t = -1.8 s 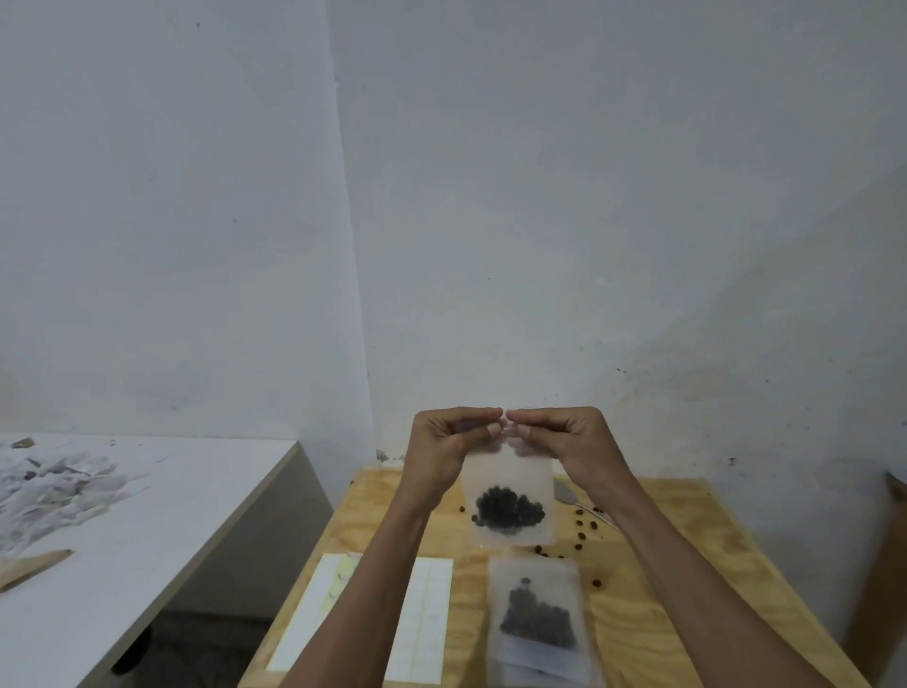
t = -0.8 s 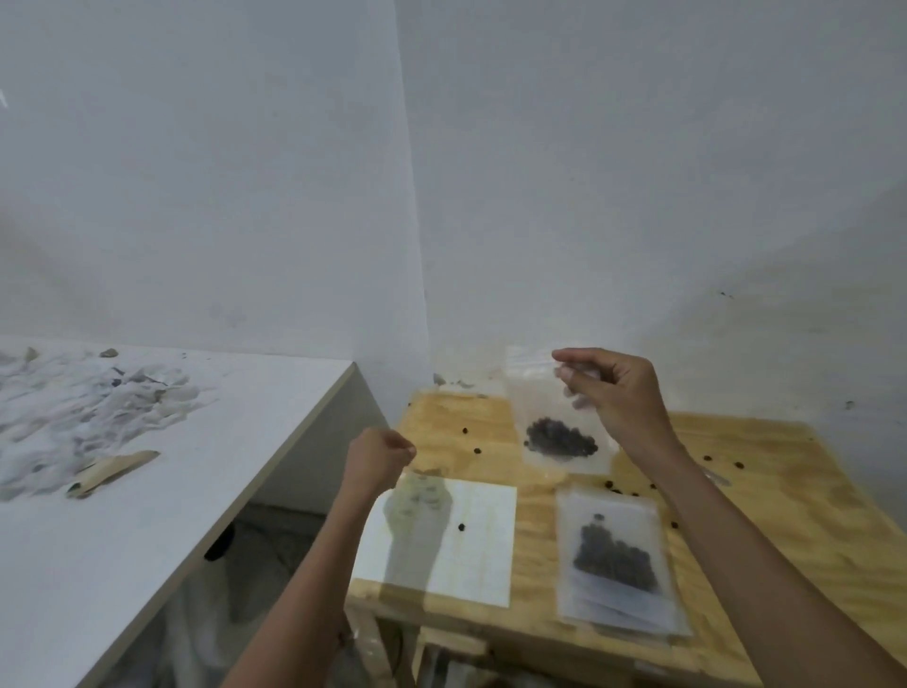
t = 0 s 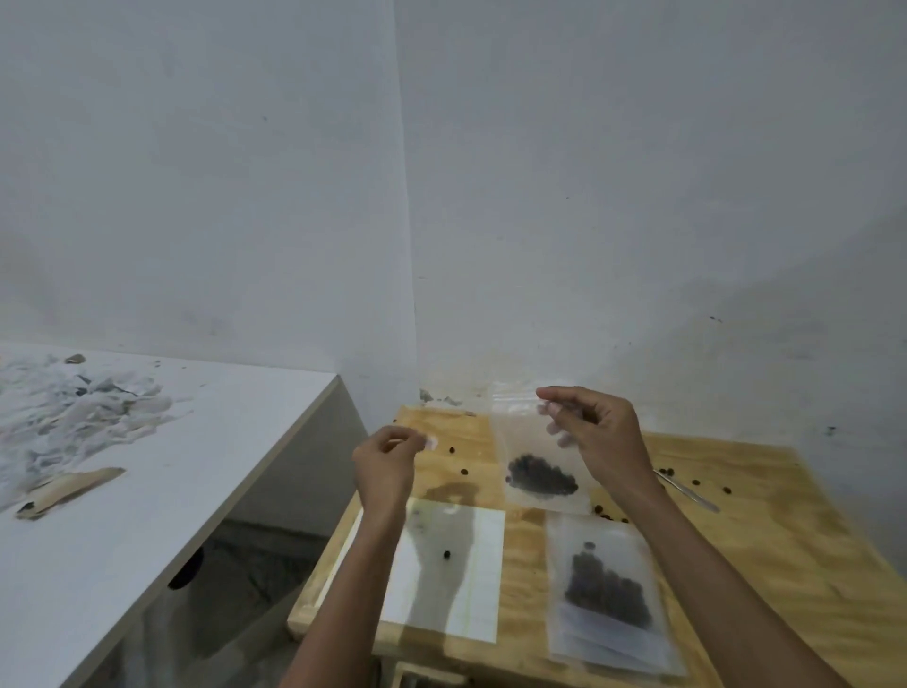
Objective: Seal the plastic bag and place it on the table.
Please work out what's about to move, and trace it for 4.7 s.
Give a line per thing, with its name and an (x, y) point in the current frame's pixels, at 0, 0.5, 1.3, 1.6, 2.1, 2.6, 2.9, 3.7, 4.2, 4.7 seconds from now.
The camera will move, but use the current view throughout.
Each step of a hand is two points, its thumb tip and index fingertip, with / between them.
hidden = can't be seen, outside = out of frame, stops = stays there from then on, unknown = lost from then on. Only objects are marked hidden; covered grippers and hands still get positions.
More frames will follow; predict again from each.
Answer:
clear zip bag of black granules: (539, 450) (560, 444) (605, 449) (598, 445) (546, 442) (442, 399) (426, 416) (433, 433) (428, 446) (428, 446)
small white sticker label: (429, 443) (547, 404) (576, 394) (572, 397) (539, 405) (447, 372) (432, 391) (434, 418) stops
left hand: (424, 441)/(425, 442) (550, 404)/(544, 408) (559, 392)/(564, 381) (560, 395)/(561, 378) (526, 404)/(526, 380) (429, 397)/(431, 377) (408, 408)/(414, 394) (410, 436)/(416, 429) (453, 412)/(455, 409) (599, 551)/(581, 539)
right hand: (552, 406)/(542, 392) (554, 401)/(557, 380) (581, 383)/(577, 366) (576, 393)/(578, 373) (551, 395)/(540, 377) (464, 397)/(462, 369) (474, 413)/(473, 387) (444, 448)/(449, 435) (503, 414)/(495, 407) (616, 553)/(644, 572)

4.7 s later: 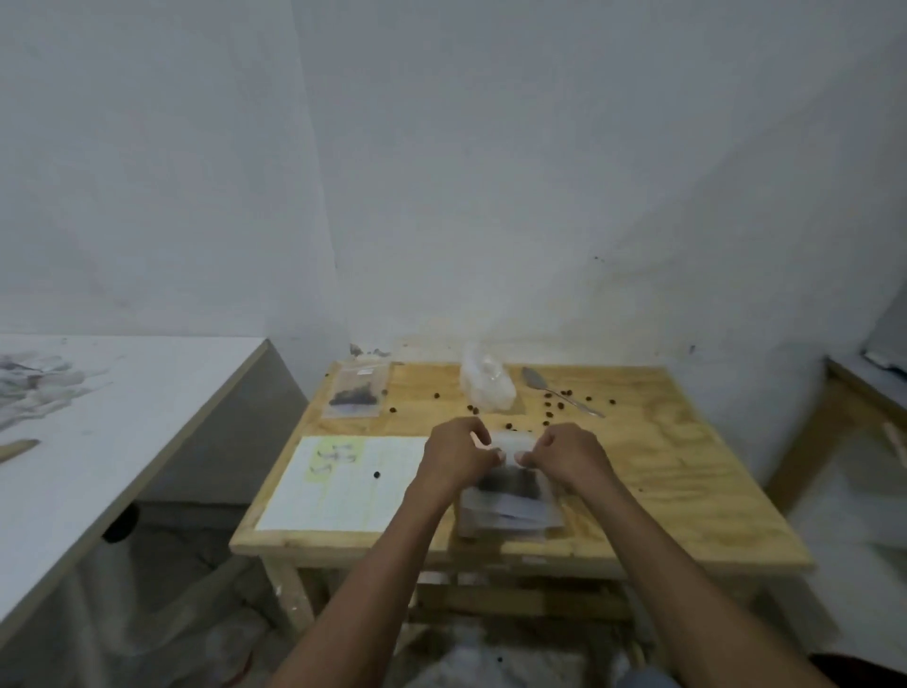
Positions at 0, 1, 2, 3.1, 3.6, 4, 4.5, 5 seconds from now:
clear zip bag of black granules: (510, 477) (436, 351) (416, 365) (440, 351) (437, 353) (423, 365) (358, 363) (358, 385)
small white sticker label: hidden hidden hidden (430, 327) (429, 325) (415, 336) (357, 344) (357, 374)
left hand: (502, 450)/(487, 443) (362, 347)/(359, 335) (331, 439)/(332, 429) (424, 327)/(409, 311) (425, 332)/(424, 316) (413, 343)/(406, 320) (337, 359)/(336, 342) (341, 383)/(341, 376)
right hand: (516, 452)/(538, 463) (446, 334)/(441, 313) (434, 350)/(421, 328) (437, 327)/(441, 320) (439, 332)/(437, 321) (424, 341)/(426, 315) (377, 355)/(376, 341) (366, 385)/(372, 376)

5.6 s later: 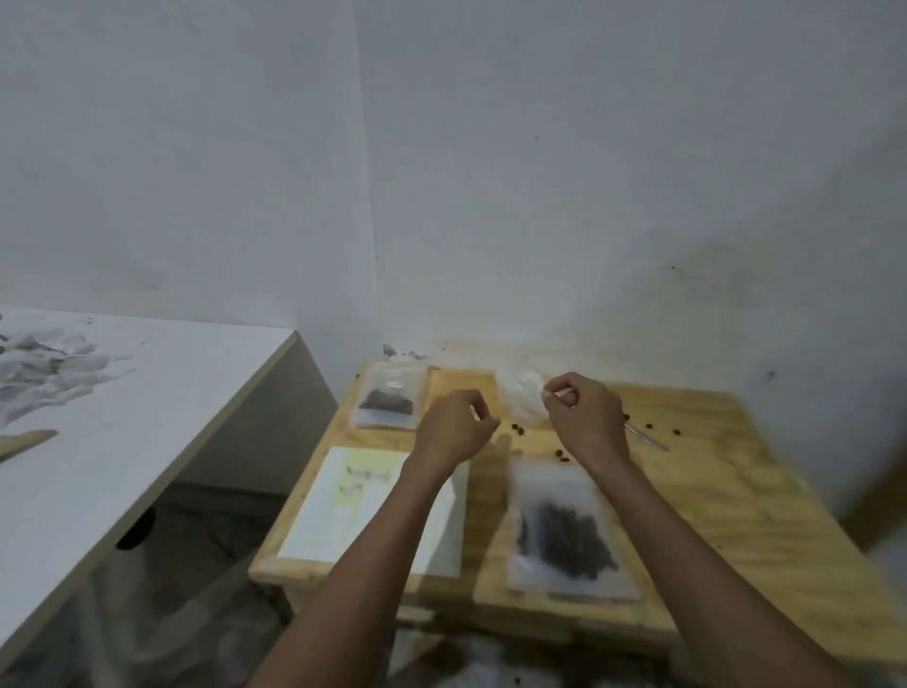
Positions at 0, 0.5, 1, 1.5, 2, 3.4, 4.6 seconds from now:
clear zip bag of black granules: (564, 531) (566, 525) (502, 395) (447, 388) (448, 397) (485, 383) (413, 382)
small white sticker label: hidden hidden hidden hidden (379, 382) (476, 356) (412, 358)
left hand: (499, 415)/(486, 422) (545, 499)/(537, 489) (429, 375)/(419, 373) (351, 470)/(347, 456) (363, 382)/(344, 373) (474, 357)/(474, 339) (397, 360)/(408, 338)
right hand: (550, 393)/(547, 395) (606, 496)/(597, 503) (520, 367)/(518, 354) (462, 357)/(456, 344) (463, 370)/(456, 353) (488, 353)/(489, 334) (422, 370)/(418, 350)

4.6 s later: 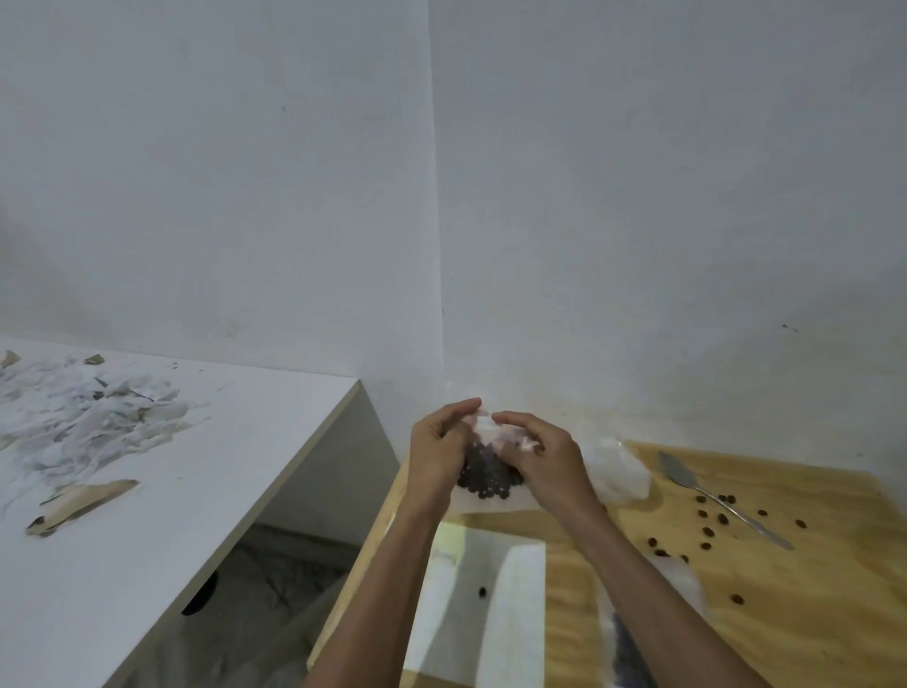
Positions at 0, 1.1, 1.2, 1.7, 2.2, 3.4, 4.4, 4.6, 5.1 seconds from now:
clear zip bag of black granules: (486, 454) (456, 473) stops
clear zip bag of black granules: (641, 638) (641, 638) (641, 638) (656, 641) (657, 640) (567, 467) (527, 469) (537, 471) (561, 465)
small white sticker label: hidden hidden hidden hidden hidden hidden (456, 521) (486, 457) (549, 460)
left hand: (467, 427)/(480, 404) (493, 438)/(497, 425) (538, 466)/(539, 458) (649, 634)/(627, 595) (645, 626)/(639, 609) (486, 457)/(489, 435) (441, 516)/(433, 491) (481, 459)/(456, 436) (542, 458)/(518, 433)
right hand: (496, 442)/(491, 418) (527, 426)/(534, 423) (574, 442)/(577, 443) (687, 639)/(703, 636) (680, 627)/(690, 635) (585, 462)/(578, 437) (546, 472)/(531, 438) (556, 470)/(546, 431) (563, 452)/(566, 423)

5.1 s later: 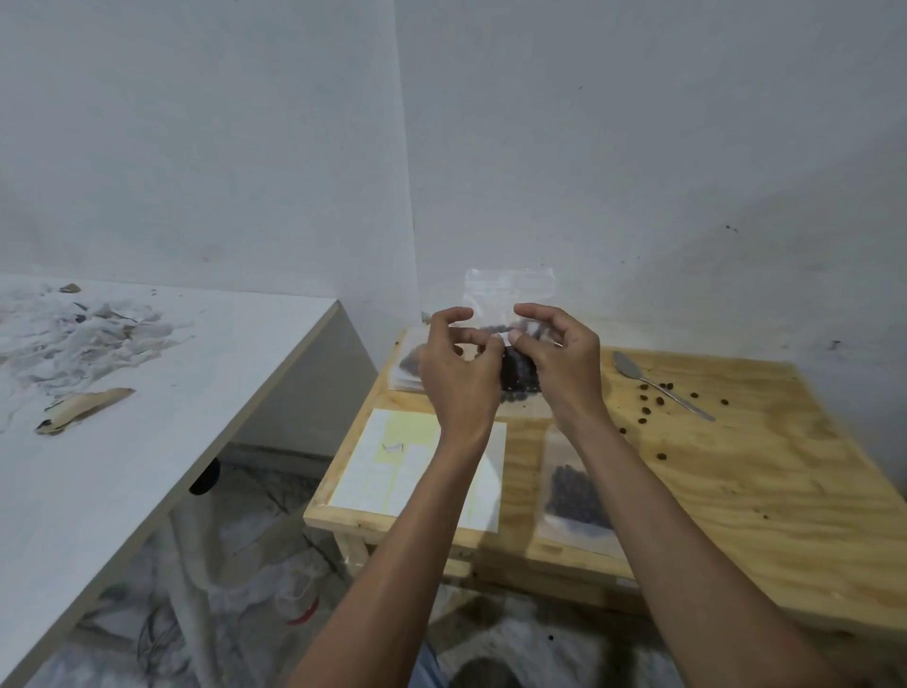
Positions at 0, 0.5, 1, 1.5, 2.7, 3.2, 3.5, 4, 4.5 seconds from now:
clear zip bag of black granules: (513, 345) (519, 344) (516, 355) (457, 360) (419, 356) stops
clear zip bag of black granules: (578, 492) (578, 492) (578, 492) (578, 492) (578, 492) (578, 492) (593, 494) (545, 399) (460, 344)
small white sticker label: (502, 338) (517, 331) (509, 345) (457, 347) (431, 341) hidden hidden hidden hidden
left hand: (496, 337)/(474, 315) (507, 331)/(505, 308) (508, 349)/(493, 308) (448, 340)/(433, 298) (413, 338)/(409, 330) (569, 450)/(547, 429) (573, 483)/(569, 461) (518, 392)/(522, 364) (386, 449)/(369, 442)
right hand: (515, 333)/(518, 308) (522, 326)/(524, 300) (515, 343)/(518, 308) (473, 347)/(469, 320) (452, 331)/(463, 324) (596, 450)/(606, 457) (609, 487)/(612, 487) (559, 387)/(558, 366) (475, 340)/(466, 316)

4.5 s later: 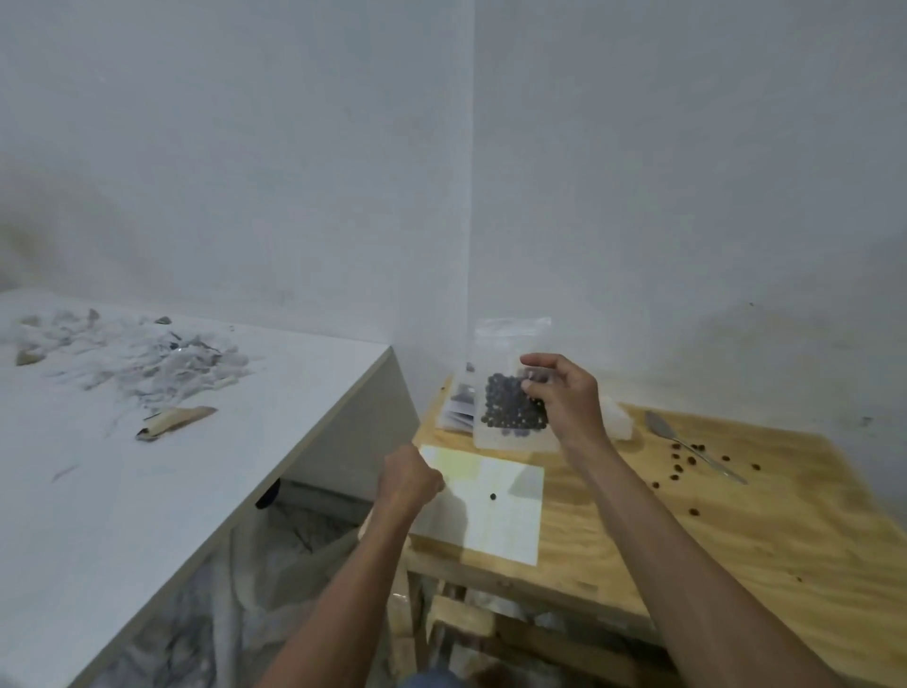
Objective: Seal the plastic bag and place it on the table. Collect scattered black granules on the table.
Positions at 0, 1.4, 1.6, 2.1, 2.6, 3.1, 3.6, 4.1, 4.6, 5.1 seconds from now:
clear zip bag of black granules: (513, 387) (555, 385) (561, 385) (569, 391) (535, 426) (479, 389) (473, 402) (477, 392) stops
small white sticker label: hidden (543, 378) (554, 376) (563, 385) (531, 411) hidden hidden hidden hidden hidden
left hand: (434, 479)/(421, 471) (535, 375)/(514, 359) (548, 373)/(542, 354) (561, 384)/(560, 355) (520, 404)/(517, 381) (464, 372)/(467, 361) (459, 382)/(461, 381) (480, 418)/(479, 406) (516, 543)/(472, 457) (529, 529)/(482, 454)
right hand: (526, 385)/(520, 363) (556, 372)/(562, 357) (567, 368)/(569, 357) (573, 378)/(575, 359) (550, 408)/(545, 386) (488, 376)/(494, 362) (480, 384)/(488, 384) (503, 433)/(497, 428) (490, 492)/(488, 487) (535, 464)/(530, 468)

